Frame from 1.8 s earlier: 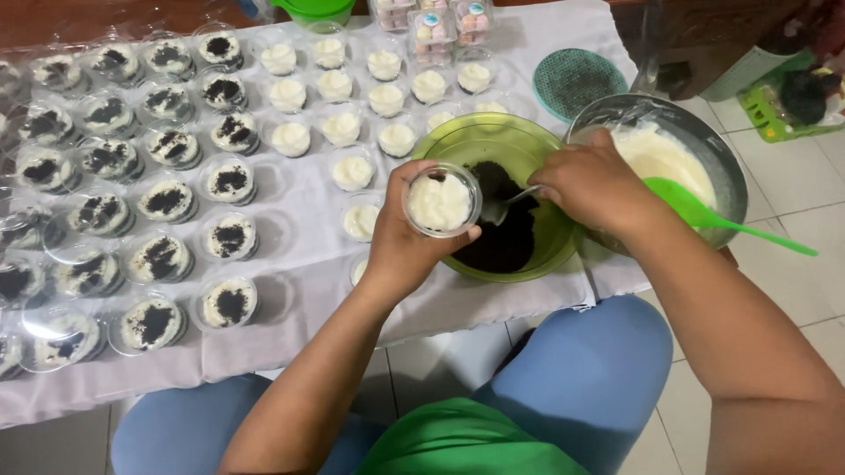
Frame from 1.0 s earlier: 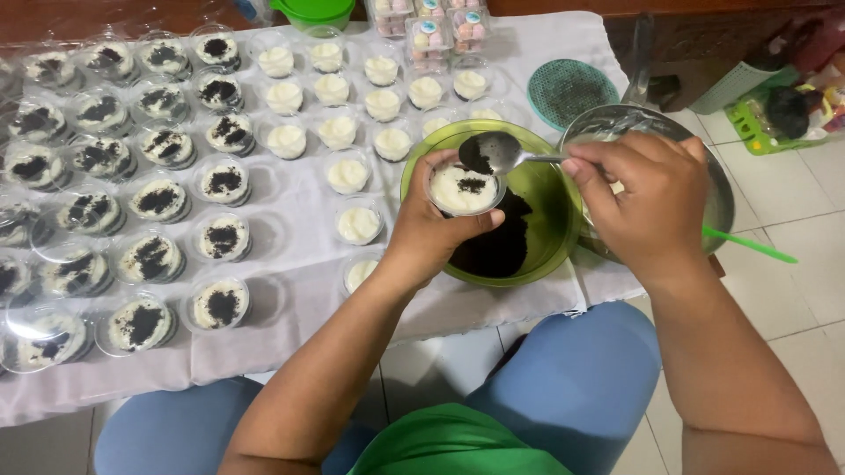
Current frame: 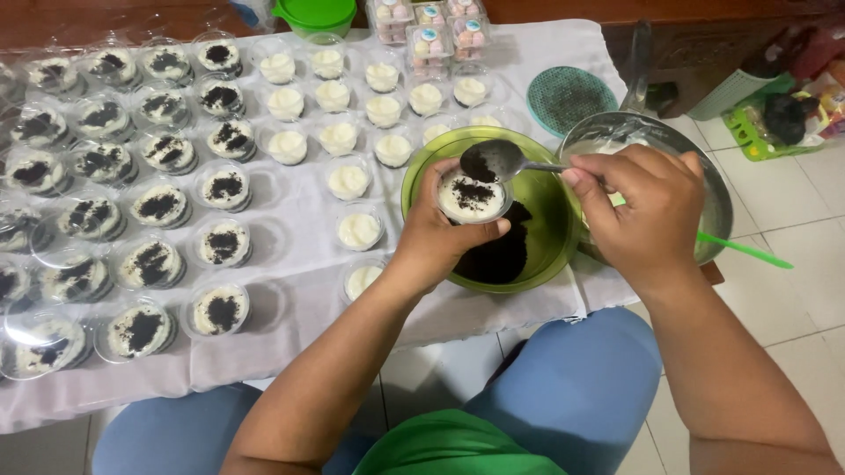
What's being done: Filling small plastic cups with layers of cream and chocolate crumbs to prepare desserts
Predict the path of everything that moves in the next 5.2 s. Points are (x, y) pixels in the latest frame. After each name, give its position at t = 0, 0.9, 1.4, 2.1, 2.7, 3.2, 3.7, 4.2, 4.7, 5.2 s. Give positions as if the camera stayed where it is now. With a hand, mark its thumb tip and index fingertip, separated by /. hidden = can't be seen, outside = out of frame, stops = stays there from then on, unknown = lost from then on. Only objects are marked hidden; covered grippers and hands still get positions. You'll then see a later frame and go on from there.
clear plastic dessert cup: (473, 195) (442, 202) (283, 259) (305, 279) (300, 280) (299, 283) (292, 288) stops
clear plastic dessert cup: (362, 282) (362, 282) (362, 282) (362, 282) (362, 282) (362, 282) (369, 285) (375, 277) (395, 217) (430, 197)
metal spoon: (528, 165) (566, 167) (512, 198) (527, 195) (528, 193) (531, 194) (529, 198) (506, 214) (513, 214) (547, 186)
left hand: (507, 222)/(471, 161) (473, 234)/(437, 171) (305, 281)/(243, 227) (310, 318)/(261, 264) (296, 327)/(257, 267) (303, 317)/(259, 258) (384, 320)/(338, 273) (389, 307)/(351, 244) (420, 254)/(384, 172) (455, 232)/(420, 158)
right hand: (563, 172)/(576, 173) (598, 181)/(602, 177) (545, 206)/(554, 214) (566, 213)/(569, 212) (569, 214)/(575, 213) (572, 214)/(577, 214) (568, 215)/(573, 213) (535, 212)/(525, 209) (537, 217)/(537, 207) (584, 196)/(587, 187)

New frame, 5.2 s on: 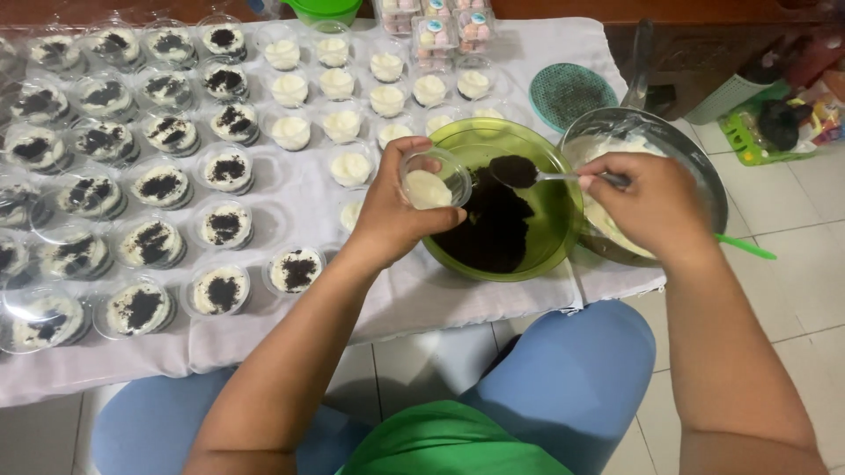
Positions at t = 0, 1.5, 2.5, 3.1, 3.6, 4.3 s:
clear plastic dessert cup: (433, 183) (486, 197) (466, 198) (461, 198) (439, 192) (456, 172)
metal spoon: (548, 175) (526, 195) (510, 196) (501, 200) (526, 184) (516, 224)
left hand: (457, 217)/(424, 144) (510, 236)/(487, 151) (496, 217)/(431, 165) (500, 214)/(429, 167) (473, 208)/(420, 164) (475, 199)/(447, 126)
right hand: (585, 186)/(587, 177) (568, 197)/(576, 194) (550, 200)/(559, 194) (539, 205)/(548, 199) (570, 188)/(575, 181) (564, 213)/(560, 203)

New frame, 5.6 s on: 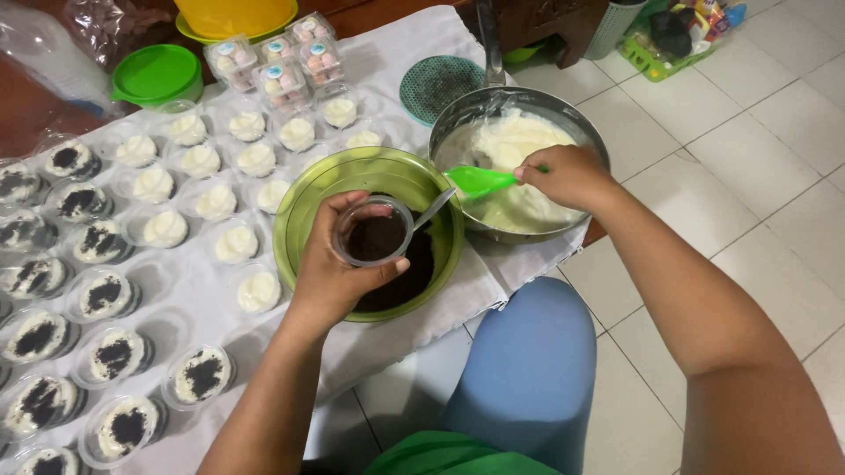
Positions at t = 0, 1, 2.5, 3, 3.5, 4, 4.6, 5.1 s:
clear plastic dessert cup: (372, 232) (452, 149) (413, 156) (411, 161) (402, 167) (391, 178) (384, 188) (394, 185)
green plastic ladle: (508, 178) (532, 100) (438, 137) (437, 138) (482, 120) (546, 131) (531, 188) (533, 173)
left hand: (402, 264)/(366, 196) (481, 184)/(443, 115) (444, 181)/(404, 131) (440, 188)/(403, 134) (428, 188)/(397, 145) (428, 213)/(375, 143) (423, 218)/(364, 155) (429, 211)/(374, 151)
right hand: (516, 176)/(524, 180) (577, 107)/(580, 99) (517, 139)/(527, 127) (513, 145)/(528, 135) (545, 127)/(554, 117) (593, 138)/(602, 135) (564, 181)/(571, 182) (560, 169)/(567, 169)

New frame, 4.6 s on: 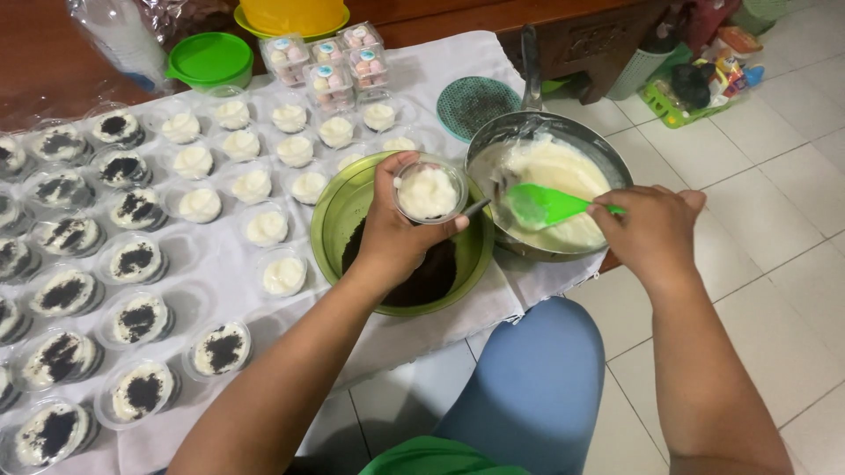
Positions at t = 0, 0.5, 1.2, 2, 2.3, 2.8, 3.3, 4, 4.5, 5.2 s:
clear plastic dessert cup: (429, 190) (437, 189) (474, 188) (492, 175) (505, 176) (517, 168) (525, 170) (509, 161) (520, 181) (524, 188)
green plastic ladle: (574, 206) (577, 192) (579, 146) (625, 186) (633, 208) (677, 199) stops
left hand: (463, 223)/(414, 158) (467, 218)/(422, 155) (503, 222)/(466, 158) (517, 200)/(494, 150) (518, 204)/(514, 157) (529, 199)/(525, 146) (538, 201)/(533, 149) (517, 195)/(521, 140) (528, 216)/(529, 161) (530, 225)/(532, 165)
right hand: (594, 207)/(599, 209) (591, 195)/(596, 196) (600, 167)/(604, 163) (650, 191)/(653, 193) (629, 204)/(625, 194) (571, 210)/(571, 167) (565, 209)/(555, 177) (538, 290)/(554, 245) (584, 234)/(590, 190) (611, 205)/(586, 172)

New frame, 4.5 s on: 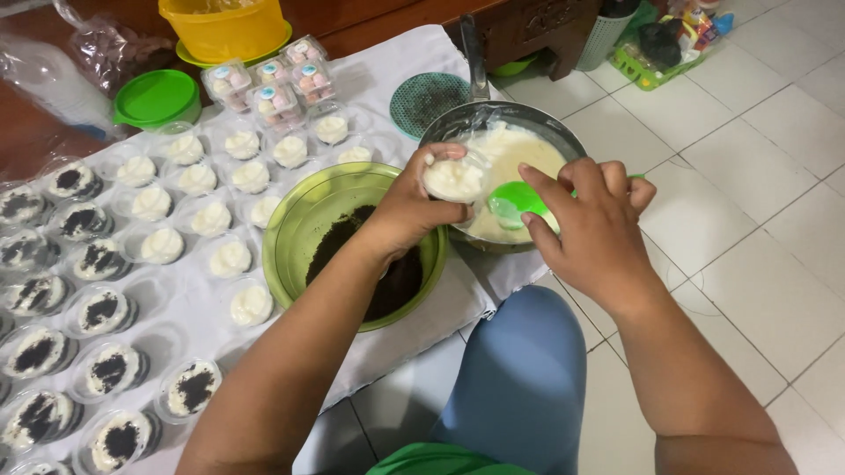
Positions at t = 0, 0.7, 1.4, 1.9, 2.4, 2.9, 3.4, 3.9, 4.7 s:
clear plastic dessert cup: (454, 179) (459, 186) (464, 175) (465, 175) (432, 175) (434, 184) (440, 191) (461, 208) (457, 204)
left hand: (466, 214)/(462, 157) (469, 222)/(464, 161) (481, 206)/(455, 145) (485, 209)/(453, 147) (449, 208)/(423, 151) (451, 218)/(426, 158) (458, 225)/(435, 160) (485, 244)/(464, 169) (470, 241)/(458, 176)
right hand: (524, 224)/(521, 180) (548, 191)/(518, 161) (444, 220)/(448, 163) (456, 210)/(448, 184) (509, 223)/(506, 196) (506, 310)/(526, 247) (523, 294)/(535, 245) (465, 257)/(443, 173) (538, 254)/(481, 129)

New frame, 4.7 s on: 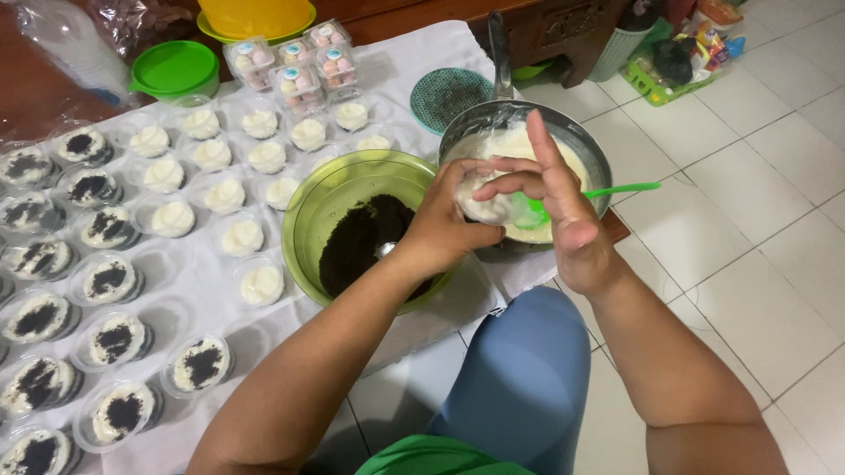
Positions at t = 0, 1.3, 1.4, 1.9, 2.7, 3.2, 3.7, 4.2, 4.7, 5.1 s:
clear plastic dessert cup: (486, 197) (481, 201) (481, 201) (451, 196) (293, 253) (269, 283) (265, 284) (307, 247) (315, 237) (316, 235)
metal spoon: (389, 248) (389, 248) (389, 248) (393, 247) (398, 246) (401, 243) (401, 235) (384, 186) (357, 210) (357, 210)
left hand: (496, 235)/(489, 169) (498, 241)/(481, 175) (496, 243)/(482, 176) (472, 230)/(452, 171) (329, 282)/(283, 222) (309, 311)/(259, 249) (305, 311)/(252, 251) (337, 273)/(293, 216) (345, 261)/(307, 207) (344, 259)/(305, 204)
right hand: (588, 247)/(525, 122) (659, 278)/(568, 147) (662, 274)/(563, 144) (533, 292)/(555, 206) (428, 237)/(419, 175) (414, 240)/(361, 199) (427, 228)/(372, 198) (418, 198)/(397, 109) (391, 214)/(348, 138) (389, 214)/(352, 139)

